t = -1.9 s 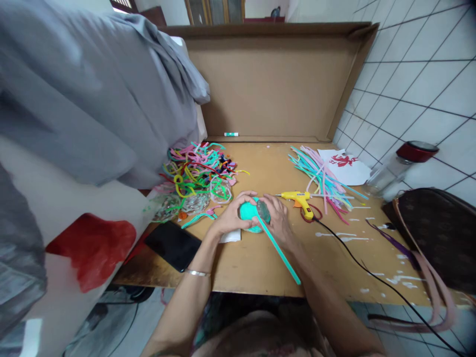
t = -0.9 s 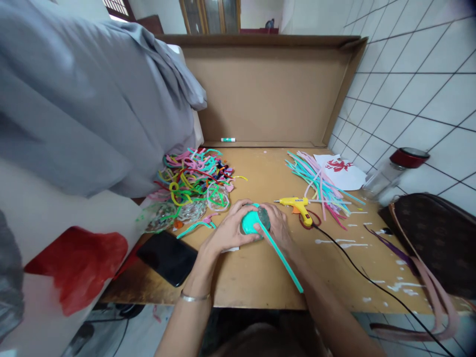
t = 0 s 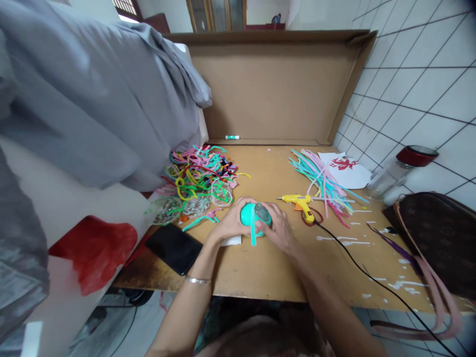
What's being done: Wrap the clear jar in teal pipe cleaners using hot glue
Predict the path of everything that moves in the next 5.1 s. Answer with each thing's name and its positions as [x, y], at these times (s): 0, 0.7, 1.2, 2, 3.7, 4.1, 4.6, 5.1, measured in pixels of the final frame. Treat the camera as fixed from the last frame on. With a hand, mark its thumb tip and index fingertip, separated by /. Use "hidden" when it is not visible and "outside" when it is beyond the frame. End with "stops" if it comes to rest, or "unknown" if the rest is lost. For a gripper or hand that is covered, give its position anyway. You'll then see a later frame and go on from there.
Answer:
yellow hot glue gun: [300, 203] [300, 203] [300, 203] [300, 203] hidden [286, 202] stops
teal pipe cleaner: [253, 226] [278, 228] [289, 231] [247, 230] [235, 210] [232, 220] [234, 223] [235, 225]
right hand: [258, 219]/[258, 205] [262, 218]/[259, 213] [267, 216]/[263, 216] [283, 208]/[276, 207] unknown

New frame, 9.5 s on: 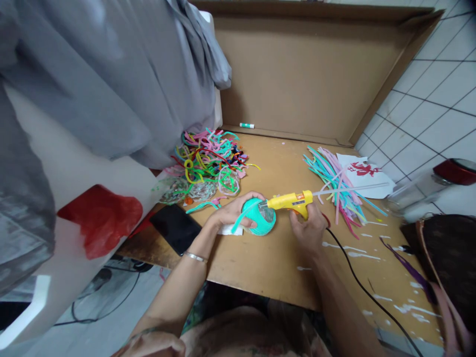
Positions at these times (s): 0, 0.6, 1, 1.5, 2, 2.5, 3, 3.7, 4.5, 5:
yellow hot glue gun: [294, 201] [294, 201] [293, 202] [294, 202] [295, 201] [295, 201] [292, 200] [304, 196] [314, 208] [317, 207]
teal pipe cleaner: [240, 218] [241, 218] [240, 219] [241, 219] [245, 219] [244, 218] [244, 218] [232, 218] [248, 207] [288, 214]
right hand: [293, 209]/[296, 205] [293, 209]/[296, 205] [293, 209]/[295, 206] [294, 210]/[297, 207] [294, 209]/[297, 204] [292, 208]/[296, 204] [290, 209]/[295, 210] [303, 203]/[312, 202] [295, 208]/[302, 195] [270, 210]/[264, 209]

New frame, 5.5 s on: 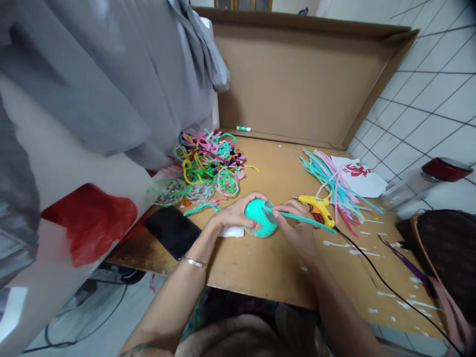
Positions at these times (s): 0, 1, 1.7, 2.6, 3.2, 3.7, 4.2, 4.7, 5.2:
teal pipe cleaner: [301, 219] [299, 229] [290, 239] [291, 241] [289, 247] [277, 254] stops
left hand: [260, 230]/[266, 203] [262, 226]/[266, 202] [263, 203]/[267, 203] [266, 209]/[267, 203] [267, 212]/[267, 204] [265, 214]/[267, 205] stops
right hand: [275, 212]/[272, 214] [272, 217]/[268, 218] [270, 221]/[263, 219] [270, 221]/[264, 221] [268, 222]/[264, 223] [285, 214]/[269, 206] [278, 209]/[262, 205] [275, 212]/[261, 208] [277, 214]/[262, 210]

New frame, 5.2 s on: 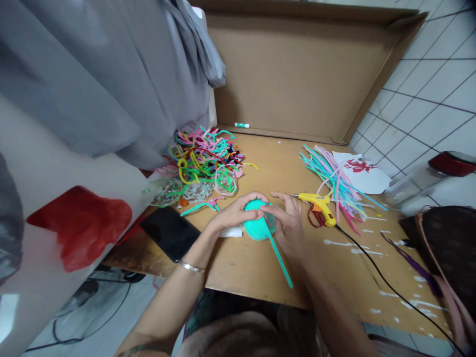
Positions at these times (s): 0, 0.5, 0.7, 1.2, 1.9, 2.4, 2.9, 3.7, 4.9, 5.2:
left hand: [263, 216]/[267, 205] [264, 216]/[267, 205] [264, 217]/[268, 205] [263, 217]/[268, 205] [264, 217]/[268, 206] [264, 217]/[268, 206] [263, 216]/[267, 201] [264, 217]/[267, 203] [269, 213]/[267, 211] [269, 229]/[269, 211]
right hand: [276, 213]/[260, 210] [282, 210]/[266, 202] [279, 209]/[263, 206] [276, 213]/[261, 209] [279, 211]/[263, 206] [276, 214]/[261, 208] [284, 214]/[269, 203] stops

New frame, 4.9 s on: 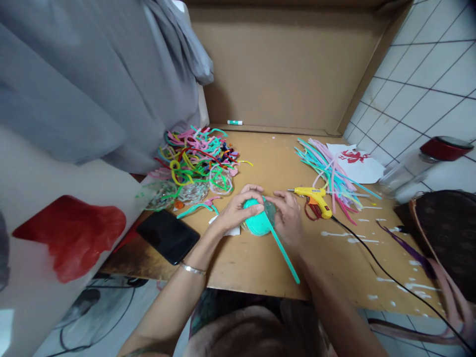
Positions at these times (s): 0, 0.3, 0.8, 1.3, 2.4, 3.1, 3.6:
teal pipe cleaner: [283, 250] [284, 248] [293, 234] [287, 231] [254, 197] [254, 192] [252, 192]
left hand: [264, 209]/[262, 208] [264, 225]/[264, 207] [271, 241]/[268, 202] [269, 239]/[263, 198] [254, 229]/[263, 198] [255, 226]/[262, 197] [254, 225]/[261, 197]
right hand: [278, 212]/[263, 200] [279, 212]/[263, 200] [276, 208]/[263, 197] [273, 211]/[260, 196] [275, 205]/[264, 204] [272, 206]/[261, 197] [269, 202]/[262, 197]

